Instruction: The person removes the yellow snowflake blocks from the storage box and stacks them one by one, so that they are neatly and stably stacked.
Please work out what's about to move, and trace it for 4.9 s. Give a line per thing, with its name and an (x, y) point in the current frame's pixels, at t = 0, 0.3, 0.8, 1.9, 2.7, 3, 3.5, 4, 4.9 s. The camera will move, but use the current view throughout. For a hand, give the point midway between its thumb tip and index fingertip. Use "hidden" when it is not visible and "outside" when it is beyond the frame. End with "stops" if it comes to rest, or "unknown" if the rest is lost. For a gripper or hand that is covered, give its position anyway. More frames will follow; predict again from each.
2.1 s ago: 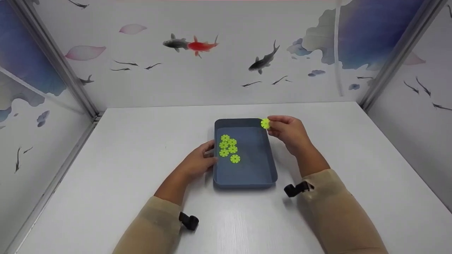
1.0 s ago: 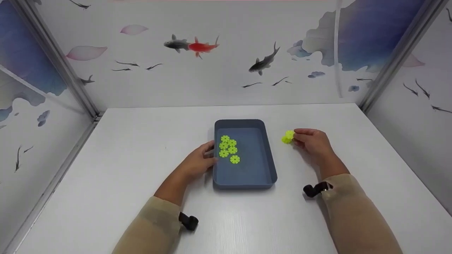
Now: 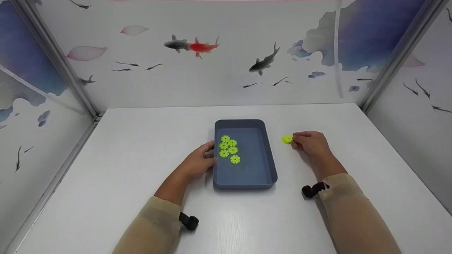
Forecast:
right hand: (296, 137) (296, 137) (296, 137) (289, 127) (250, 117) (238, 119) (233, 131) (235, 138) (237, 141)

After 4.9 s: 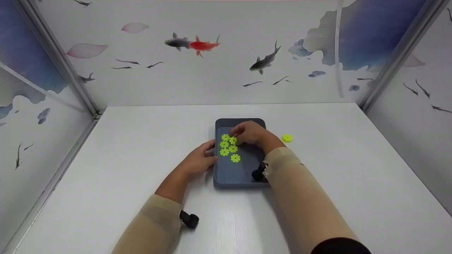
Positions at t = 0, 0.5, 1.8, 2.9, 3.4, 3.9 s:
yellow snowflake block: (233, 140) (233, 138) (256, 119) (289, 131) (290, 134) (288, 136)
right hand: (237, 140) (236, 139) (260, 116) (293, 128) (296, 133) (295, 135)

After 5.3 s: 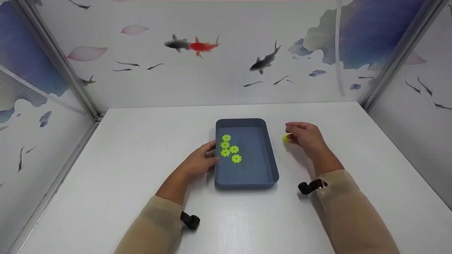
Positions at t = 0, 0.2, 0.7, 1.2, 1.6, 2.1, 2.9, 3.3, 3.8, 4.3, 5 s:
right hand: (289, 127) (281, 127) (265, 128) (244, 129) (237, 131) (235, 137) (237, 146) stops

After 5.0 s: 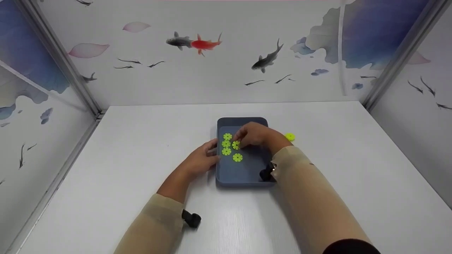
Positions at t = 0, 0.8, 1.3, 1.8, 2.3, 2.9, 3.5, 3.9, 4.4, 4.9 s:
yellow snowflake block: (237, 145) (244, 128) (268, 123) (289, 123) (293, 130) (291, 135) stops
right hand: (240, 145) (249, 126) (274, 120) (293, 121) (299, 129) (298, 133) (297, 135) (297, 131) (282, 123) (258, 122)

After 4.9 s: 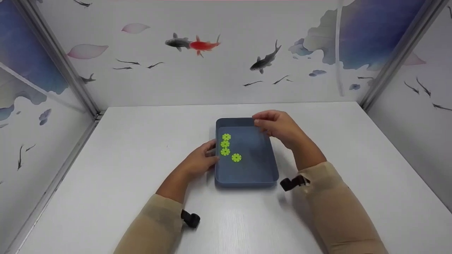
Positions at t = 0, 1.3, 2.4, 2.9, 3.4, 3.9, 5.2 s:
yellow snowflake block: (237, 157) (237, 157) (237, 156) (238, 155) (236, 147) (247, 130) (290, 131)
right hand: (257, 122) (239, 153) (240, 157) (240, 156) (237, 144) (250, 126) (295, 127)

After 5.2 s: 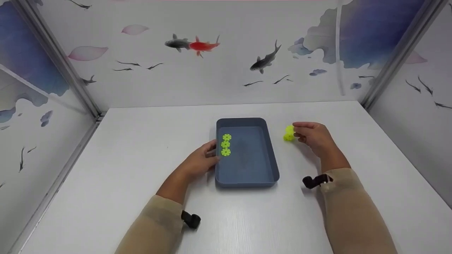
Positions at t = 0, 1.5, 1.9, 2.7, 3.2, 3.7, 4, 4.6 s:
right hand: (295, 127) (297, 134) (299, 129) (270, 124) (243, 120) (234, 119) (232, 126) (231, 134)

